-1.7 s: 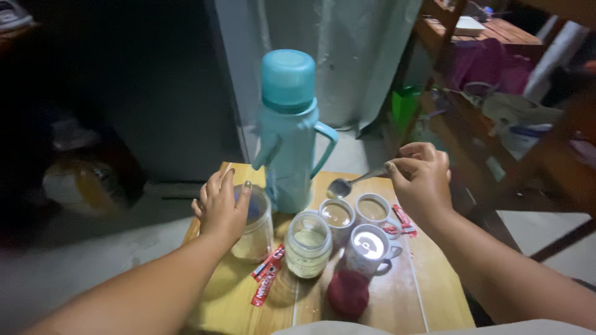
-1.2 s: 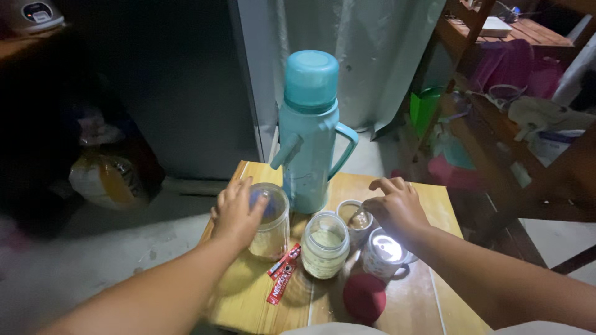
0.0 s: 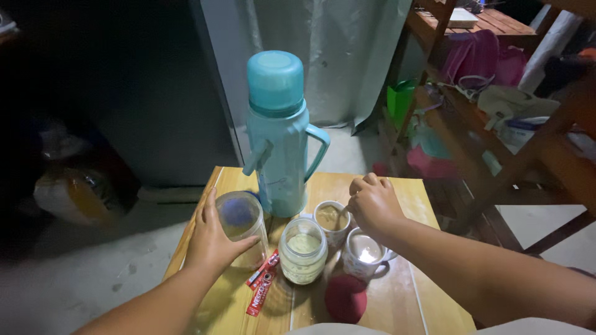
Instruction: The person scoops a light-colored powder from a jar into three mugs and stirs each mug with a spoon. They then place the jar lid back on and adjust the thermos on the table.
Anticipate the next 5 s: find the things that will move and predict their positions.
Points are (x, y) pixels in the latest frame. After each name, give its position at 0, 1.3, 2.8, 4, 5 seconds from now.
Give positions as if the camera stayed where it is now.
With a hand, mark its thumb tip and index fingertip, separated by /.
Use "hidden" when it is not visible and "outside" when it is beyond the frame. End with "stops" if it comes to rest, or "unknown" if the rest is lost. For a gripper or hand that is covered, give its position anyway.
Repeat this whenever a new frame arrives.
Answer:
metal spoon: (343, 213) (332, 180) (387, 200) (374, 239) (387, 192)
clear plastic jar of tan powder: (244, 231) (234, 234) (231, 224) stops
left hand: (257, 240)/(208, 187) (233, 255)/(195, 194) (290, 204)/(291, 180) (328, 220)/(326, 207) (297, 174)/(297, 163)
right hand: (351, 210)/(351, 213) (371, 164)/(378, 168) (421, 177)/(427, 177) (382, 244)/(381, 240) (430, 172)/(427, 185)

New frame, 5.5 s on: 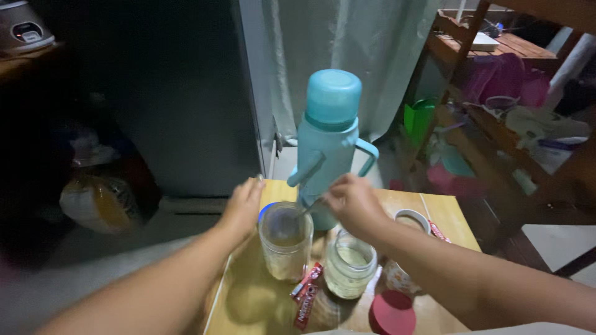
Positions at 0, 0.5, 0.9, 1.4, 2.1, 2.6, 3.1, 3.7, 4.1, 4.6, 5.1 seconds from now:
metal spoon: (305, 210) (299, 227) (325, 204) (414, 199) (423, 215) (398, 232) (399, 233) (394, 231) (404, 230) stops
left hand: (261, 182)/(262, 187) (272, 195)/(273, 202) (275, 181)/(275, 181) (326, 189)/(321, 192) (380, 216)/(370, 216) (365, 207)/(356, 218) (369, 208)/(360, 220) (371, 211)/(370, 225) (371, 209)/(372, 226) (372, 206)/(370, 224) (368, 209)/(363, 221)
right hand: (325, 198)/(330, 200) (305, 221)/(307, 219) (360, 184)/(357, 193) (456, 183)/(447, 191) (446, 214)/(443, 213) (408, 238)/(405, 236) (408, 237)/(406, 239) (402, 235)/(403, 236) (414, 235)/(409, 236) (415, 231)/(415, 232) (414, 233)/(417, 233)

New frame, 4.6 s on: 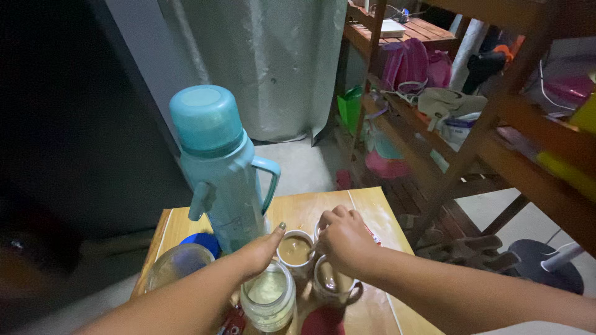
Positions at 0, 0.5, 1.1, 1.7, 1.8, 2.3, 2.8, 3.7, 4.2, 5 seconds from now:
metal spoon: (312, 250) (315, 248) (316, 247) (329, 240) (327, 238) (190, 276) (198, 273) (360, 262) (343, 284) (353, 274)
left hand: (282, 226)/(290, 242) (278, 230)/(282, 240) (268, 236)/(267, 244) (256, 230)/(262, 234) (243, 222)/(251, 219) (139, 250)/(159, 255) (140, 263)/(162, 267) (299, 258)/(300, 250) (305, 284)/(295, 258) (296, 292)/(293, 257)
right hand: (322, 249)/(324, 249) (321, 251)/(325, 250) (330, 248)/(325, 247) (356, 241)/(357, 236) (353, 230)/(355, 228) (204, 264)/(213, 261) (205, 260)/(213, 259) (380, 264)/(380, 259) (351, 291)/(352, 284) (361, 276)/(360, 274)

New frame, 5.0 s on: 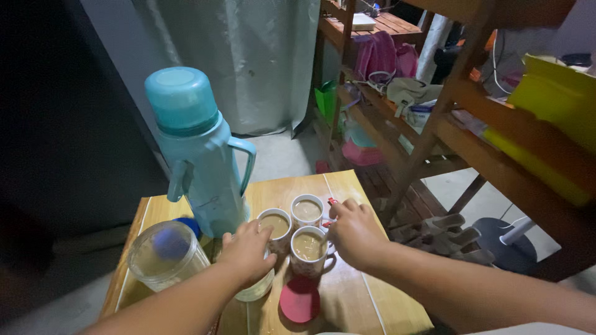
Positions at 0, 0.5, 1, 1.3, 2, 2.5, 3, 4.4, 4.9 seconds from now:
metal spoon: (324, 240) (326, 240) (325, 239) (315, 240) (319, 231) (321, 233) (337, 222) hidden (333, 250)
left hand: (272, 260)/(269, 230) (274, 261)/(270, 230) (276, 260)/(270, 231) (276, 260)/(269, 229) (272, 260)/(266, 230) (271, 253)/(260, 223) (250, 245)/(239, 224) (136, 264)/(123, 235) (159, 264)/(166, 225)
right hand: (331, 241)/(331, 240) (331, 237)/(334, 237) (330, 239)/(331, 237) (320, 239)/(320, 238) (329, 231)/(327, 231) (334, 229)/(327, 226) (354, 221)/(355, 214) (181, 267)/(172, 210) (196, 238)/(205, 199)

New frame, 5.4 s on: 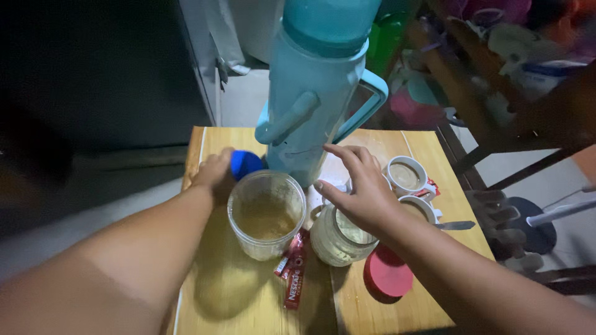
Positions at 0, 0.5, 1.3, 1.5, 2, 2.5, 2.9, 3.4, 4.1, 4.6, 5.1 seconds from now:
clear plastic jar of tan powder: (266, 216) (266, 216) (277, 249) (281, 244) (281, 241) (347, 160) (426, 123) (441, 115) (434, 106) (422, 120) (426, 123)
blue jar lid: (246, 166) (288, 170) (281, 200) (283, 199) (278, 197) (289, 91) (339, 53) (366, 26) outside outside outside
left hand: (249, 182)/(231, 153) (302, 204)/(273, 151) (297, 250)/(296, 171) (302, 245)/(298, 169) (302, 236)/(286, 170) (346, 112)/(319, 77) outside/(377, 36) outside outside outside outside
right hand: (319, 187)/(328, 146) (350, 180)/(358, 136) (375, 217)/(379, 174) (378, 223)/(381, 178) (407, 222)/(404, 178) (415, 226)/(401, 141) (499, 184)/(454, 110) (502, 156)/(454, 107) (544, 145)/(431, 121) (533, 125)/(413, 141) (504, 115)/(413, 140)

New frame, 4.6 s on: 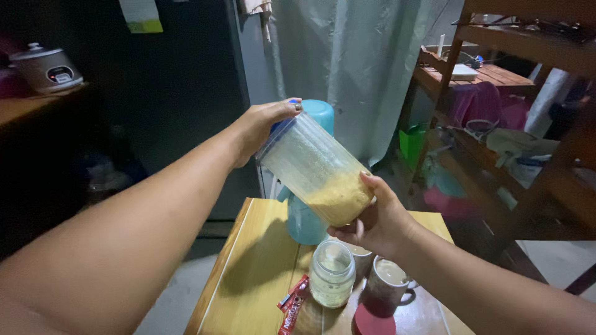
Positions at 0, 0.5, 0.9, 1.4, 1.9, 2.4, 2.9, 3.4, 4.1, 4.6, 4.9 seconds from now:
clear plastic jar of tan powder: (316, 171) (325, 175) (303, 182) (260, 247) (266, 255) stops
blue jar lid: (278, 128) (294, 127) (271, 145) (264, 216) (265, 228) stops
left hand: (297, 110)/(304, 104) (310, 120)/(315, 105) (289, 152)/(294, 121) (273, 242)/(273, 201) (310, 141)/(273, 106) (335, 134)/(321, 101) (340, 130)/(319, 92) (330, 132)/(322, 89) (319, 162)/(313, 135) (319, 160)/(317, 139) (320, 161)/(316, 139)
right hand: (365, 175)/(332, 188) (370, 175)/(337, 190) (343, 177)/(311, 203) (357, 186)/(347, 190) (364, 187)/(360, 180) (343, 189)/(346, 163) (337, 187)/(349, 163) (321, 139)/(337, 102) (304, 135)/(330, 106) (300, 122)/(335, 117) (304, 126)/(326, 102)

